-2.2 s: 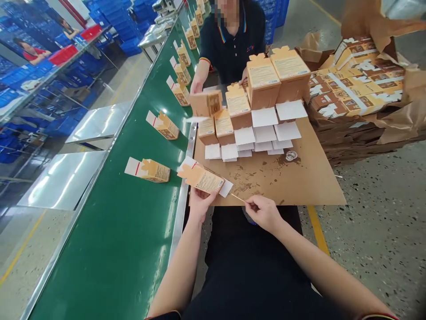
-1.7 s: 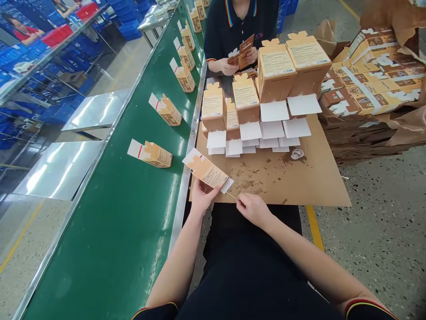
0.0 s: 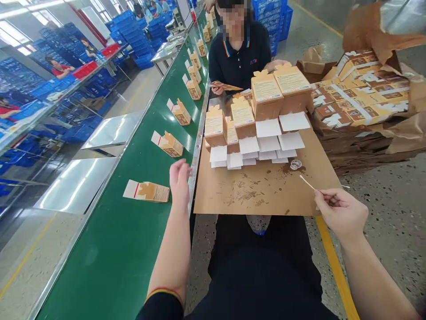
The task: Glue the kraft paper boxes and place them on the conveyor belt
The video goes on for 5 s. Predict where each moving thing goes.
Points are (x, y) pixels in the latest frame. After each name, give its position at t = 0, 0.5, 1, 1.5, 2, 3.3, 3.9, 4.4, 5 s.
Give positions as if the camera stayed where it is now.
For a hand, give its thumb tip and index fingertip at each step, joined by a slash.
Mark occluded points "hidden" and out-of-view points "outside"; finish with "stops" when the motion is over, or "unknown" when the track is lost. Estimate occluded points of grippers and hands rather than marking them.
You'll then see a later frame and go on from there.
thin wooden glue stick: (308, 184) (303, 170) (270, 187) (242, 209) (258, 206) (290, 187) (301, 168) (243, 203) (265, 210)
printed kraft paper box: (214, 126) (205, 132) (214, 185) (214, 187) (224, 197) (182, 134) stops
printed kraft paper box: hidden hidden hidden hidden hidden hidden (220, 182) (223, 180) (235, 188)
left hand: (185, 165)/(184, 164) (201, 139)/(201, 138) (220, 194)/(209, 186) (223, 196)/(209, 186) (232, 207)/(216, 198) unknown
right hand: (313, 192)/(313, 196) (305, 174)/(308, 177) (277, 194)/(277, 198) (249, 213)/(251, 221) (265, 212)/(265, 219) (297, 192)/(296, 198) (303, 171)/(307, 176) (249, 208)/(251, 214) (274, 216)/(274, 223)

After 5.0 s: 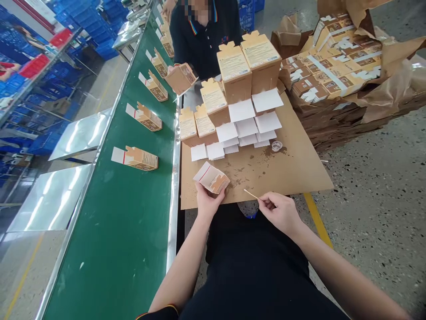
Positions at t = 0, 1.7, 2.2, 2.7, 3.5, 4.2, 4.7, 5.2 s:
thin wooden glue stick: (252, 195) (274, 174) (283, 148) (239, 187) (259, 188) (249, 182) (258, 178) (290, 171)
printed kraft paper box: (213, 179) (135, 138) stops
printed kraft paper box: hidden (184, 113) (189, 170) (205, 172) (216, 177) (135, 196) (137, 184) (129, 171)
left hand: (225, 190)/(207, 181) (183, 111)/(181, 122) (198, 179)/(192, 166) (217, 182)/(205, 172) (228, 189)/(208, 179) (157, 193)/(134, 200) (156, 190)/(131, 197) (180, 112)/(178, 122)
right hand: (260, 199)/(261, 205) (280, 181)/(282, 186) (288, 150)/(289, 154) (246, 192)/(247, 198) (267, 192)/(269, 199) (255, 187)/(258, 191) (264, 184)/(268, 188) (294, 177)/(295, 181)

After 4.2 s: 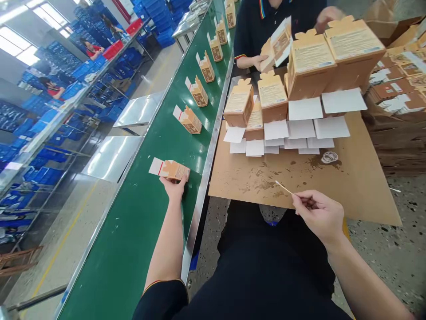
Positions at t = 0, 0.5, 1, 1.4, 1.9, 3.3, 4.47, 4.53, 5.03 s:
thin wooden glue stick: (284, 188) (296, 187) (342, 189) (334, 162) (286, 183) (287, 199) (334, 191) (334, 190) (340, 195)
printed kraft paper box: (173, 171) (176, 161) (180, 148) stops
printed kraft paper box: (238, 105) (238, 105) (241, 103) (214, 106) (235, 166) (210, 171) (179, 152) stops
left hand: (187, 173)/(168, 174) (187, 171)/(166, 170) (230, 101)/(223, 111) (206, 123)/(210, 119) (242, 176)/(230, 164) (220, 175)/(199, 165) (236, 123)/(233, 122) (235, 124)/(232, 122) (210, 106)/(208, 97)
right hand: (291, 195)/(292, 200) (304, 195)/(306, 200) (347, 198)/(346, 203) (340, 168)/(340, 172) (296, 191)/(295, 196) (292, 205)/(293, 213) (342, 200)/(341, 205) (341, 199)/(340, 204) (344, 203)/(343, 210)

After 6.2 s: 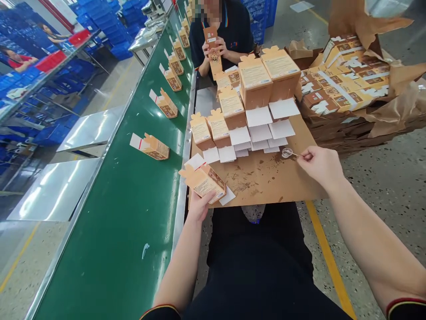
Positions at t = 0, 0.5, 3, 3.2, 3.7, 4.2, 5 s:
thin wooden glue stick: (294, 155) (260, 178) (304, 162) (297, 153) (292, 155) (237, 197) (261, 199)
printed kraft paper box: (205, 180) (208, 177) (163, 129) stops
printed kraft paper box: hidden hidden (153, 120) (193, 177) (213, 179) (214, 178) (221, 183)
left hand: (214, 190)/(204, 176) (222, 185)/(205, 176) (162, 138)/(166, 129) (193, 185)/(185, 169) (223, 188)/(208, 178) (225, 189)/(210, 181) (231, 193)/(214, 183)
right hand: (299, 158)/(299, 161) (270, 183)/(270, 186) (311, 171)/(312, 173) (309, 164)/(309, 165) (298, 158)/(302, 161) (244, 201)/(246, 206) (267, 203)/(271, 211)

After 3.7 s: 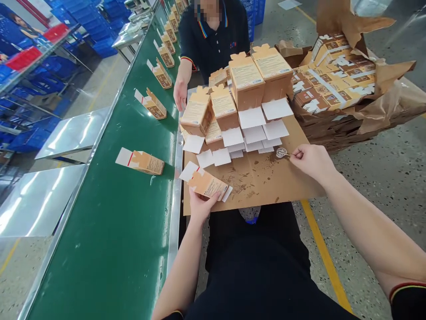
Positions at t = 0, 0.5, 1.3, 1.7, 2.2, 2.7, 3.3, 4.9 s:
thin wooden glue stick: (287, 155) (234, 200) (258, 201) (252, 195) (263, 184) (268, 192) (234, 199) (256, 191)
printed kraft paper box: (208, 184) (210, 184) (219, 188) (135, 205) (151, 125) stops
printed kraft paper box: (196, 112) (196, 112) (196, 112) (196, 112) (196, 112) (164, 153) (196, 188) hidden
left hand: (219, 192)/(203, 181) (221, 192)/(206, 184) (228, 196)/(210, 186) (157, 202)/(128, 202) (172, 131)/(172, 133) (168, 166)/(168, 152) (206, 194)/(197, 185) unknown
right hand: (292, 157)/(297, 160) (240, 203)/(243, 209) (264, 205)/(268, 213) (257, 200)/(261, 205) (270, 190)/(272, 194) (274, 196)/(275, 202) (241, 203)/(244, 209) (263, 197)/(266, 202)

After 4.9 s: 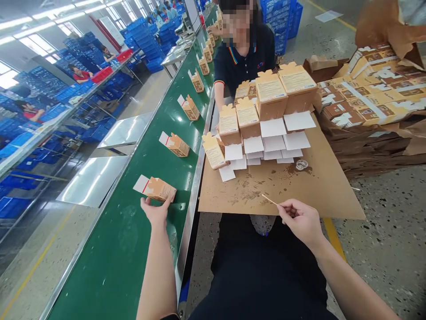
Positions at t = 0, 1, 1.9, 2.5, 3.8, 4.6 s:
thin wooden glue stick: (270, 200) (262, 206) (263, 204) (270, 213) (300, 191) (266, 198)
printed kraft paper box: (214, 149) (214, 183) (232, 188) (175, 191) (177, 154) (177, 154)
printed kraft paper box: hidden hidden hidden hidden (200, 134) (221, 182)
right hand: (276, 206)/(279, 213) (269, 212)/(272, 219) (270, 210)/(272, 217) (274, 217)/(277, 226) (306, 197)/(306, 203) (277, 204)/(276, 208)

